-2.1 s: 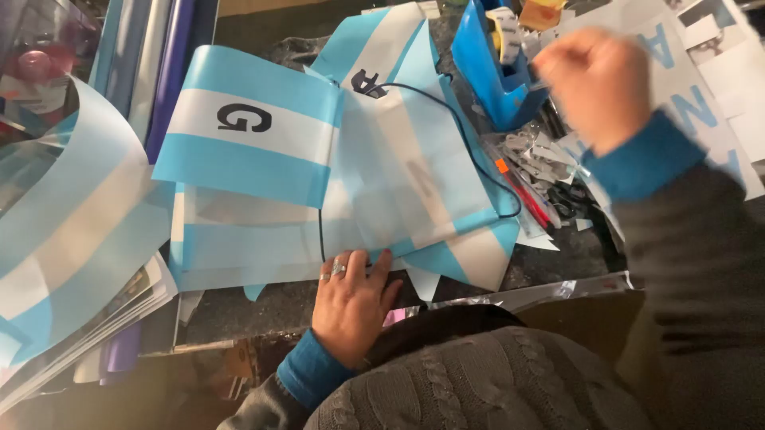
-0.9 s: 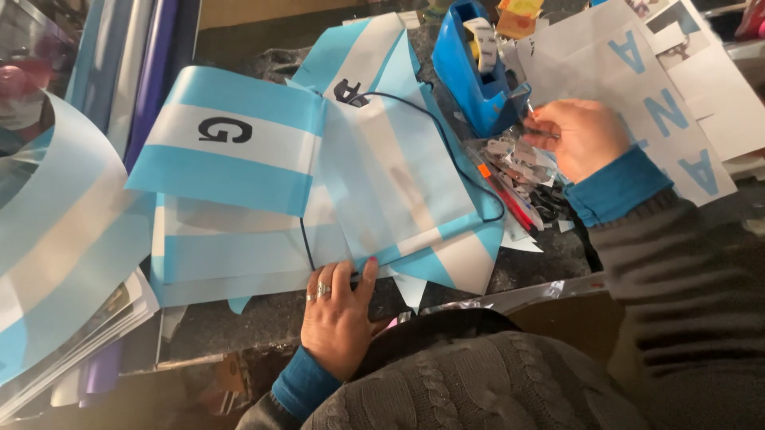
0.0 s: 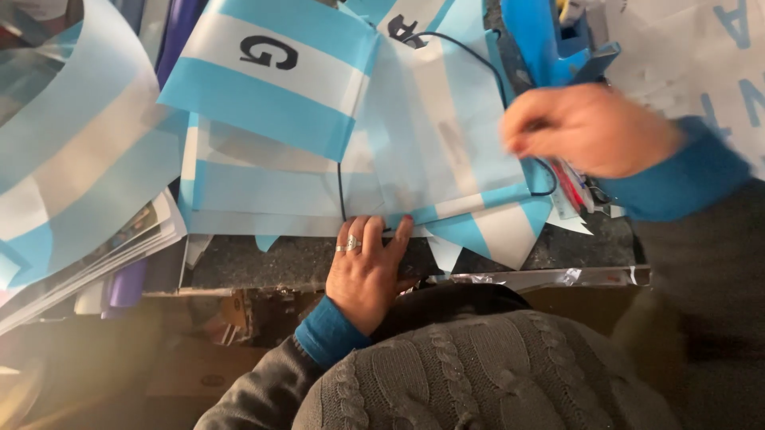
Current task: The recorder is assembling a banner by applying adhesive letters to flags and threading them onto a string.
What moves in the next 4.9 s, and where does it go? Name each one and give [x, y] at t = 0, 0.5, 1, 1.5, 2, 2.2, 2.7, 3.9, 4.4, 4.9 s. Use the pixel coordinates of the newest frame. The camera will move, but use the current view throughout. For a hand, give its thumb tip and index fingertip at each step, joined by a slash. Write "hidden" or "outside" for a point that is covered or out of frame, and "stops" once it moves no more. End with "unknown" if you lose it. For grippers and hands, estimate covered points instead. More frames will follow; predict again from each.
blank blue-and-white striped flag: [445, 134] [431, 122] [426, 121] [428, 122] [429, 120] [434, 120] [443, 131] stops
black string: [493, 72] [493, 72] [493, 72] [493, 72] [493, 72] [493, 72] [493, 72] [493, 72] [493, 72] [510, 92]
piece of clear tape: [505, 136] [391, 208] [384, 213] [385, 213] [383, 220] hidden hidden hidden hidden hidden
left hand: [417, 277]/[408, 216] [410, 271]/[404, 219] [406, 270]/[402, 218] [393, 262]/[400, 218] [390, 262]/[401, 219] [407, 276]/[404, 220] [385, 264]/[405, 222] [419, 286]/[383, 219] [392, 244]/[371, 210] [388, 228]/[381, 208]
right hand: [520, 144]/[508, 146] [409, 207]/[410, 207] [400, 208]/[400, 206] [402, 213]/[403, 206] [382, 223]/[408, 189] [406, 219]/[428, 181] [446, 209]/[458, 191] [437, 233]/[424, 206] [446, 231]/[430, 208] [440, 221]/[421, 200]

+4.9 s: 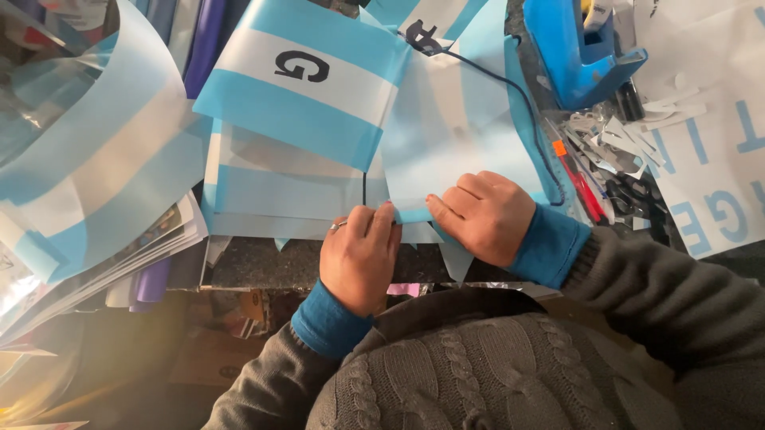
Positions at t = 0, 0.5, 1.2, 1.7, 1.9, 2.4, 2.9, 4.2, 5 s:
blank blue-and-white striped flag: [454, 131] [454, 133] [447, 135] [451, 132] [449, 127] [449, 123] [446, 119] [470, 59] [339, 147]
black string: [521, 91] [521, 92] [519, 93] [524, 91] [523, 88] [521, 78] [511, 85] [370, 147] [477, 107]
left hand: [396, 226]/[390, 207] [395, 223]/[389, 220] [395, 247]/[397, 232] [385, 207]/[396, 189] [387, 214]/[396, 196] [400, 211]/[411, 193] [399, 214]/[416, 192] [346, 82]/[354, 81] [230, 24]/[242, 40]
right hand: [449, 221]/[429, 199] [431, 217]/[422, 204] [431, 219]/[420, 204] [439, 221]/[423, 201] [439, 220]/[425, 201] [437, 220]/[425, 199] [439, 210]/[426, 185] [589, 115]/[601, 72] [461, 218]/[444, 196]

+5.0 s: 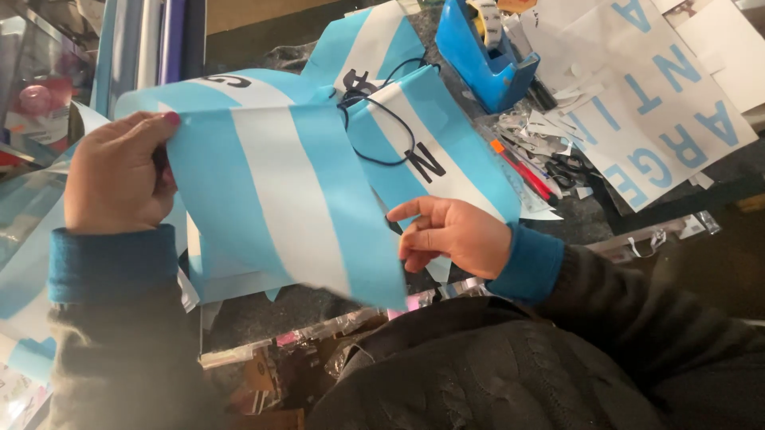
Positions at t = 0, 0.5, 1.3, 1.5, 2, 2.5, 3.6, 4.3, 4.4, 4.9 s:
blank blue-and-white striped flag: [287, 197] [265, 199] [263, 208] [304, 196] [299, 217] [302, 230] [304, 232] [315, 230] stops
black string: [380, 137] [380, 130] [135, 161] [114, 161] [182, 204] [187, 212] stops
striped flag with letter G: [227, 84] [227, 84] [227, 84] [227, 84] [227, 84] [227, 84] [227, 84] [227, 84] [227, 84] [236, 101]
left hand: [165, 117]/[177, 128] [134, 143]/[139, 150] [106, 179]/[116, 182] [10, 185]/[44, 187] [209, 204]/[193, 219] [63, 241]/[16, 232] [176, 263]/[147, 271] [290, 315]/[263, 293] [282, 303]/[264, 288] [310, 158]/[297, 140]
right hand: [409, 233]/[393, 217] [422, 138]/[413, 123] [264, 152]/[248, 126] [307, 134]/[298, 119] [303, 157]/[296, 148] [299, 171]/[294, 162] [308, 142]/[290, 113] [388, 253]/[383, 240] [398, 233]/[393, 219] [453, 218]/[455, 196]

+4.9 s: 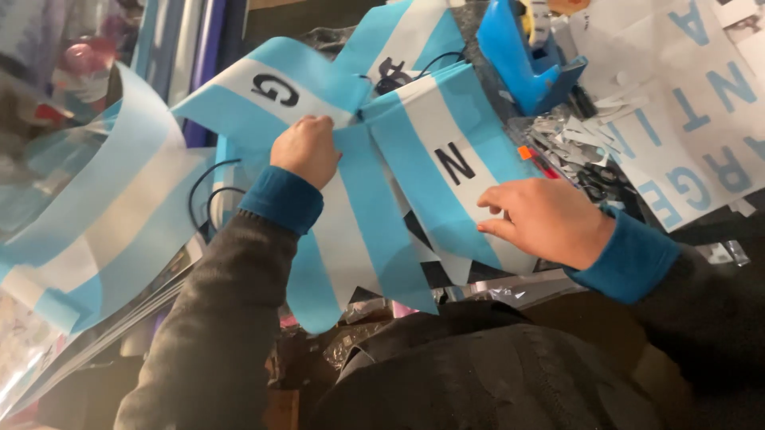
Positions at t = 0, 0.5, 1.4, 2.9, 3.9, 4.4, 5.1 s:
stack of striped flags with letter N: [454, 165] [454, 165] [458, 172] [453, 189] [456, 188] [458, 192] [455, 201]
black adhesive letter E: hidden hidden hidden hidden [387, 67] [415, 51] [429, 161]
left hand: [339, 153]/[328, 134] [345, 113]/[337, 101] [435, 95]/[413, 88] [369, 84]/[355, 76] [376, 70]/[374, 63] [390, 72]/[400, 61] [394, 165]/[396, 136]
right hand: [482, 230]/[485, 207] [524, 235]/[524, 208] [494, 239]/[490, 220] [457, 205]/[452, 178] [461, 205]/[456, 181] [460, 206]/[455, 182] [444, 164]/[434, 154]

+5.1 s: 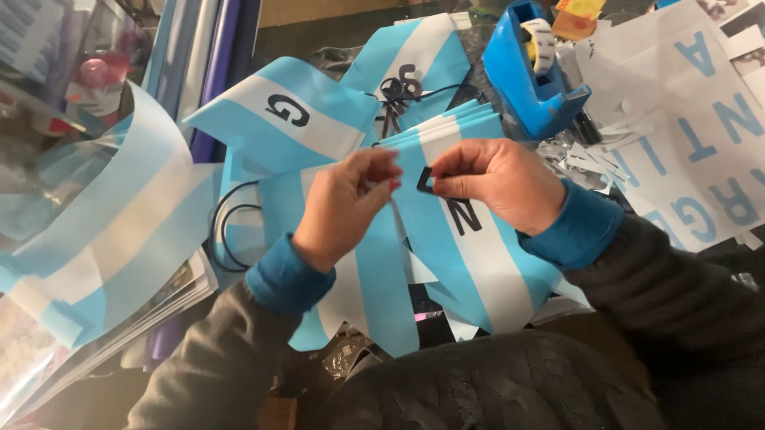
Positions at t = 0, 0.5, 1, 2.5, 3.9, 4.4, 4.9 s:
black adhesive letter E: [428, 182] [415, 227] [405, 259] [402, 269] [402, 267] [402, 263] [397, 255]
left hand: [393, 185]/[396, 157] [394, 220]/[397, 220] [397, 262]/[407, 259] [396, 278]/[404, 276] [397, 274]/[405, 275] [396, 267]/[402, 267] [404, 271]/[400, 270]
right hand: [442, 185]/[433, 174] [419, 219]/[407, 209] [420, 267]/[413, 254] [424, 284]/[414, 273] [423, 281]/[411, 270] [424, 277]/[413, 266] [414, 276]/[410, 261]

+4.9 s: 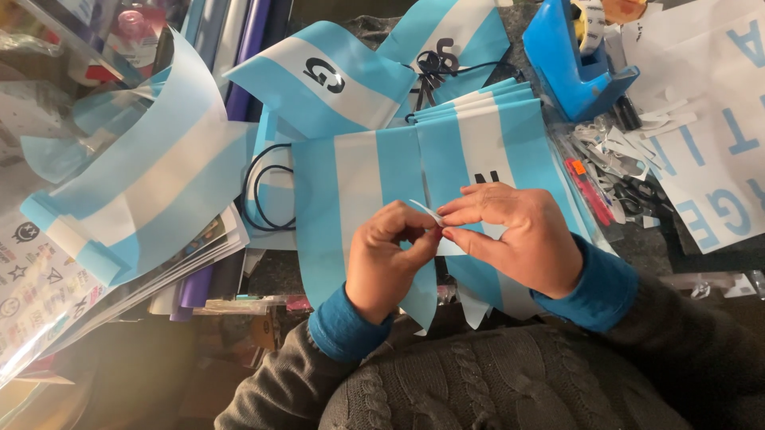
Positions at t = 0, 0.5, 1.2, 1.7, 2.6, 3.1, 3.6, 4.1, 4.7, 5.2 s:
black adhesive letter E: [433, 216] [438, 223] [431, 218] [447, 231] [432, 233] [417, 258] [408, 157] hidden hidden hidden
white letter backing paper: hidden hidden hidden [482, 206] [582, 168] [582, 168] hidden hidden hidden hidden
left hand: [436, 234]/[433, 232] [439, 236]/[435, 234] [447, 236]/[438, 234] [433, 245]/[428, 246] [407, 244]/[406, 248] [406, 256]/[407, 254] [392, 289]/[377, 256] [415, 307]/[395, 256] [423, 308]/[403, 242] [418, 304]/[406, 244]
right hand: [449, 237]/[448, 221] [454, 227]/[451, 219] [454, 227]/[458, 221] [498, 197]/[499, 201] [444, 243]/[452, 227] [449, 226]/[451, 220] [441, 154]/[427, 159] [514, 64]/[513, 10] [576, 136]/[589, 81] [575, 149]/[591, 97]

